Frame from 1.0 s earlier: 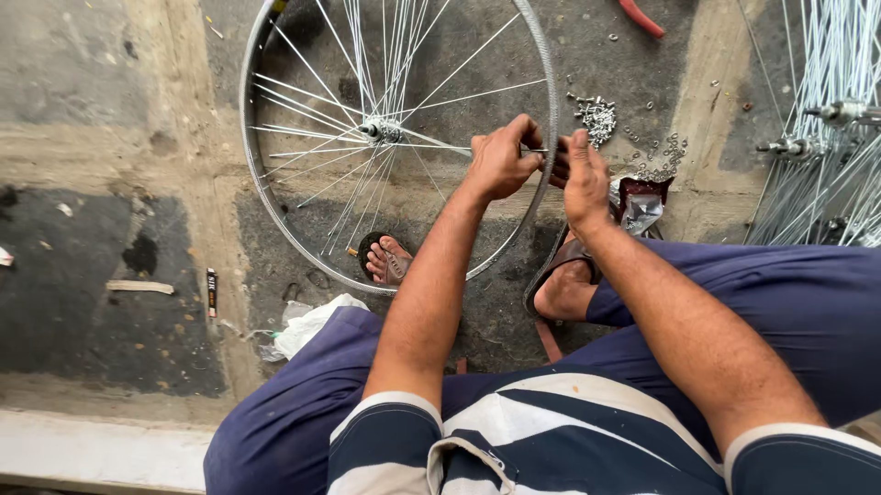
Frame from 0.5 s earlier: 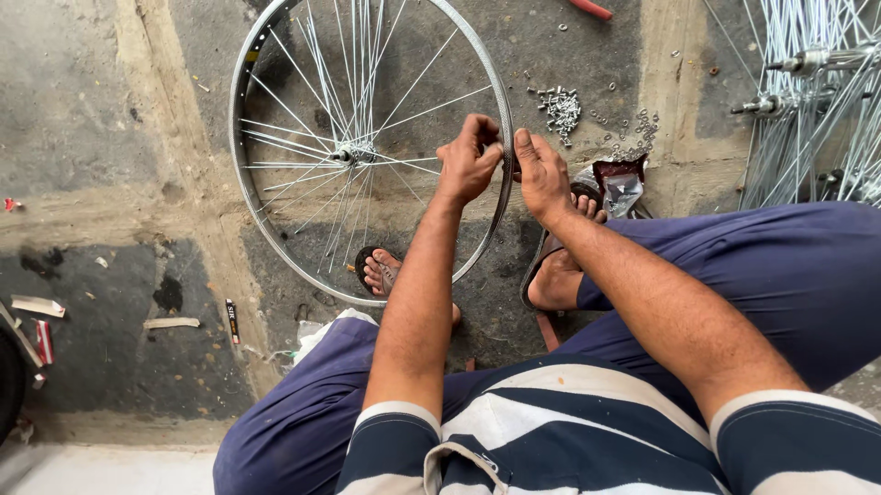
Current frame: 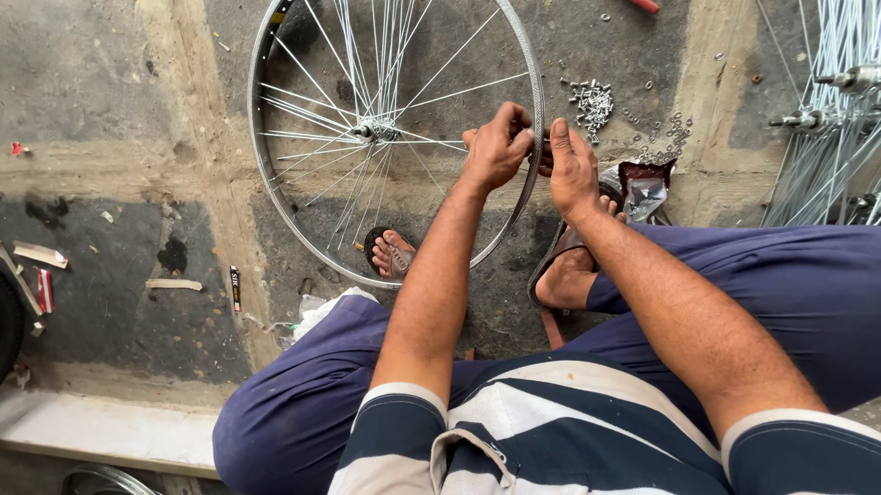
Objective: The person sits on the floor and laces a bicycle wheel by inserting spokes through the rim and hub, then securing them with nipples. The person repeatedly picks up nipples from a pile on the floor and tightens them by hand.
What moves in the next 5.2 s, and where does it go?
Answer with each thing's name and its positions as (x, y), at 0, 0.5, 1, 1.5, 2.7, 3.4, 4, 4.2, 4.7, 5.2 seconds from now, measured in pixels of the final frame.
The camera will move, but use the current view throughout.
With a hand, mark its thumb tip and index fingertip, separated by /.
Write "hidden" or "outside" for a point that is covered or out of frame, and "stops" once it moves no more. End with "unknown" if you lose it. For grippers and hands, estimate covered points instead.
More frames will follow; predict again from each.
bicycle wheel with spokes: (388, 131) (387, 125) (404, 107) (404, 107) (404, 107) (404, 107) (404, 107) (404, 107) (404, 107) (408, 142)
thin metal spoke: hidden hidden hidden hidden hidden hidden hidden hidden (478, 108) (488, 130)
left hand: (531, 131)/(524, 119) (532, 130)/(529, 117) (514, 142)/(512, 133) (508, 138)/(507, 133) (499, 137)/(498, 131) (545, 153)/(543, 139) (528, 157)/(532, 147) (526, 161)/(531, 150) (536, 141)/(516, 136) (543, 164)/(550, 163)
right hand: (563, 126)/(540, 138) (560, 124)/(543, 134) (703, 93)/(706, 79) (690, 125)/(690, 112) (626, 107)/(632, 111) (551, 145)/(542, 146) (535, 162)/(531, 154) (538, 165)/(539, 157) (541, 163)/(542, 149) (547, 155)/(546, 139)

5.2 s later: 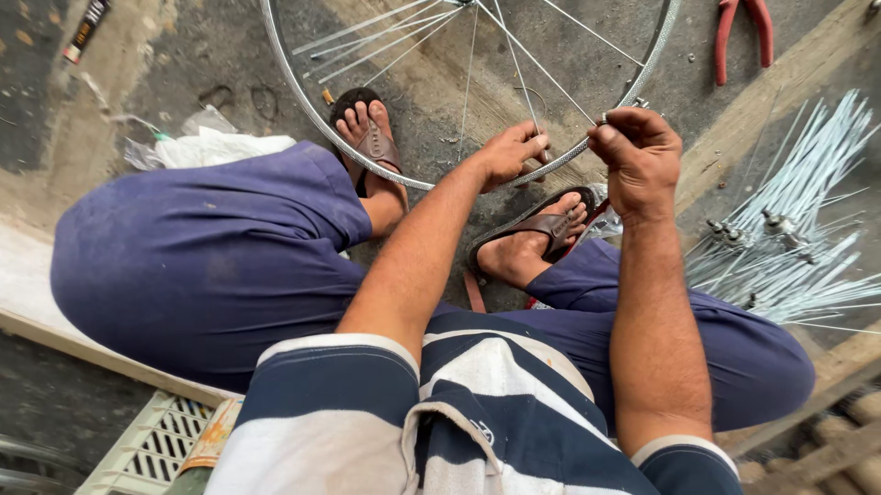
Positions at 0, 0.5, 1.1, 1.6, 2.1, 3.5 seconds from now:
bicycle wheel with spokes: (468, 21) (436, 3) (427, 11) (433, 16) outside outside
small metal spoke nipple: (600, 124) (597, 153) (601, 147) (603, 147) (601, 142) hidden
thin metal spoke: (520, 76) (551, 54) (561, 55) (562, 60) (563, 58) (522, 59)
left hand: (546, 140)/(547, 144) (592, 122)/(588, 125) (602, 119)/(591, 130) (603, 120)/(591, 134) (603, 125)/(596, 129) (575, 125)/(556, 116)
right hand: (607, 130)/(616, 116) (600, 156)/(622, 147) (600, 148)/(622, 144) (602, 146)/(623, 148) (603, 144)/(612, 135) (575, 146)/(581, 137)

